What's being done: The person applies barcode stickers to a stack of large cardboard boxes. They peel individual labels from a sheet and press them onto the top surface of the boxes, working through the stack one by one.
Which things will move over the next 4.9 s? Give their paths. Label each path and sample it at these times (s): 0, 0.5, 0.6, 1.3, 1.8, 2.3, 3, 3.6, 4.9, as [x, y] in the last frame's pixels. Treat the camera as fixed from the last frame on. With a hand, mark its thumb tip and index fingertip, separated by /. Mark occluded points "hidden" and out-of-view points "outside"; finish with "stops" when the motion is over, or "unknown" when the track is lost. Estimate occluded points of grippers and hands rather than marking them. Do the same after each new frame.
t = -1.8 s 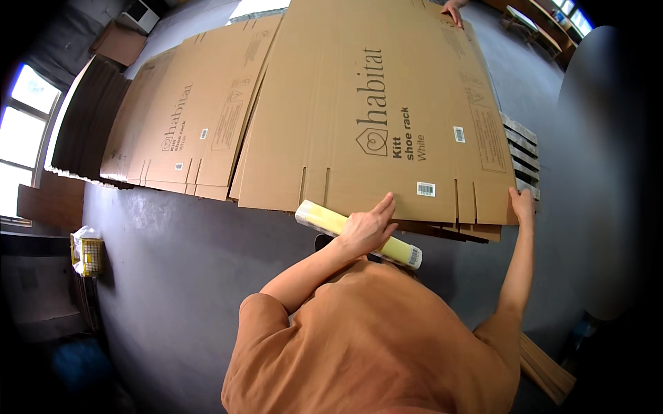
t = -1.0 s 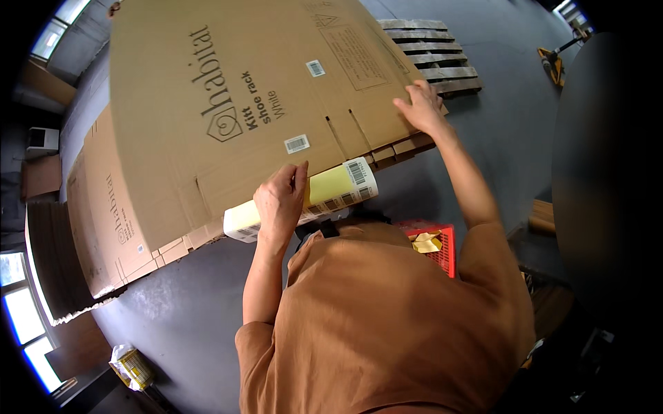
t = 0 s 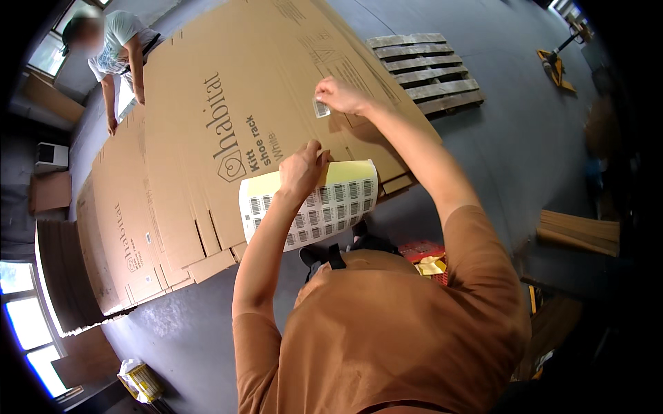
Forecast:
barcode label sheet: [311, 205] [310, 188] [310, 188] [295, 202] [322, 188] [317, 196] [324, 236] [330, 244] [356, 235]
barcode sticker: [321, 108] [311, 105] [311, 104] [286, 120] stops
barcode sticker: hidden hidden hidden hidden hidden hidden hidden [310, 183] [146, 276]
left hand: [327, 154]/[317, 148] [334, 136]/[320, 113] [334, 138]/[321, 115] [273, 146]/[275, 145] [251, 191]/[238, 179] [259, 210]/[251, 183] [298, 208]/[295, 217] [311, 220]/[306, 219] [317, 195]/[318, 206]
right hand: [317, 98]/[318, 99] [312, 106]/[312, 105] [310, 111]/[311, 104] [329, 164]/[324, 131] [377, 157]/[371, 134] [393, 175]/[388, 155] [325, 217]/[324, 200] [317, 171]/[320, 173] [357, 207]/[358, 205]

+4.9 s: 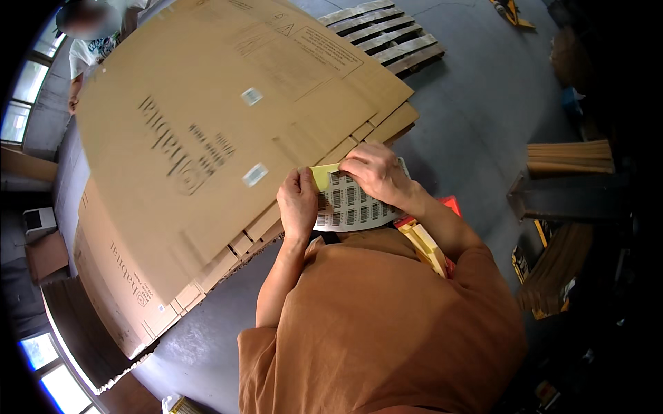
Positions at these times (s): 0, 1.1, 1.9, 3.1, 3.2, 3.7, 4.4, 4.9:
barcode label sheet: [354, 199] [363, 153] [381, 212] [349, 175] [349, 175] [366, 175] [344, 167] [340, 160]
barcode sticker: hidden [298, 84] [150, 271] stops
barcode sticker: hidden [319, 84] [320, 145] [159, 312] stops
barcode sticker: hidden hidden hidden hidden hidden hidden [320, 92] [315, 123]
left hand: [305, 169]/[309, 181] [317, 101]/[313, 103] [328, 182]/[324, 179] [300, 163]/[275, 144] [326, 161]/[321, 146] [346, 151]/[336, 159] [317, 130]/[303, 120] [325, 122]/[307, 105]
right hand: [348, 171]/[349, 169] [295, 80]/[294, 80] [321, 131]/[320, 113] [360, 169]/[356, 155] [360, 168]/[355, 151] [364, 150]/[366, 145] [302, 88]/[303, 88] [303, 87]/[303, 75]

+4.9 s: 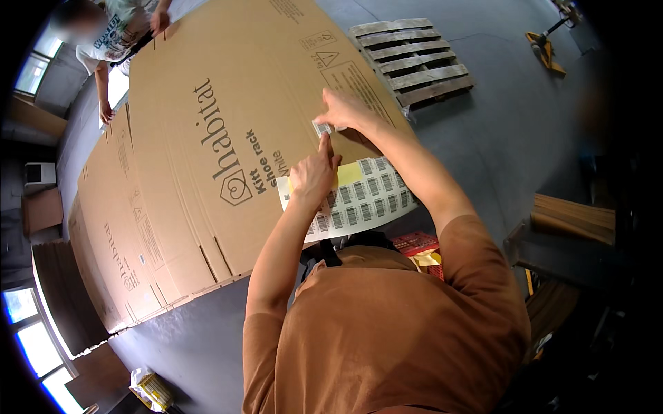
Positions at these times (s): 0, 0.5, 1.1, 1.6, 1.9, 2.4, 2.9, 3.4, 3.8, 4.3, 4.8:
barcode label sheet: [347, 199] [330, 256] [324, 254] [320, 248] [316, 239] [322, 239] [321, 217] [328, 204] [326, 218] [306, 267] [306, 259]
barcode sticker: [322, 174] [288, 249] [296, 252] [155, 349] stops
barcode sticker: hidden hidden hidden hidden hidden hidden [359, 128] [344, 125] [331, 155] [312, 199] [309, 201]
left hand: [339, 158]/[324, 135] [301, 229]/[298, 231] [312, 224]/[311, 201] [299, 212]/[289, 214] [303, 206]/[289, 218] [334, 194]/[322, 205] [329, 174]/[319, 176] [341, 160]/[328, 135] [343, 178]/[334, 152] [306, 236]/[301, 230] [314, 223]/[305, 202]
right hand: [324, 113]/[326, 100] [327, 193]/[333, 186] [323, 191]/[328, 187] [324, 203]/[328, 186] [356, 222]/[356, 210] [354, 206]/[353, 201] [339, 115]/[338, 113] [323, 121]/[325, 120] [331, 97]/[329, 69] [319, 189]/[328, 165] [314, 194]/[319, 175]

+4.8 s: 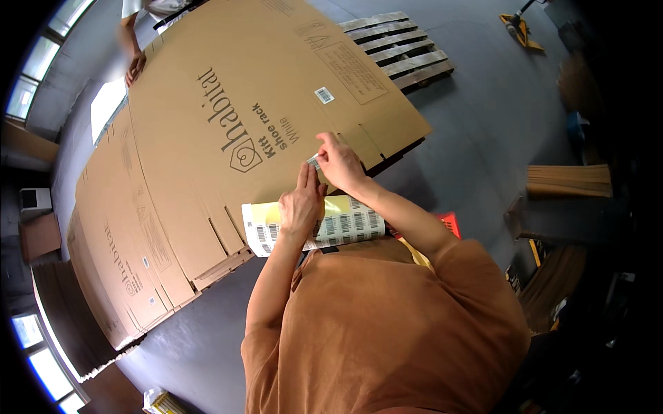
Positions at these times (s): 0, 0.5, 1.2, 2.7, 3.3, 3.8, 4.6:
barcode label sheet: [316, 224] [317, 205] [316, 185] [323, 169] [310, 178] [301, 184] [288, 228]
left hand: [320, 187]/[310, 167] [310, 170]/[301, 184] [347, 140]/[336, 152] [334, 130]/[330, 118] [313, 134]/[308, 130] [330, 132]/[319, 106] [319, 179]/[315, 171]
right hand: [317, 158]/[321, 139] [357, 191]/[352, 175] [371, 155]/[367, 145] [363, 125]/[361, 117] [346, 108]/[346, 105] [315, 93]/[316, 93] [343, 97]/[342, 86]

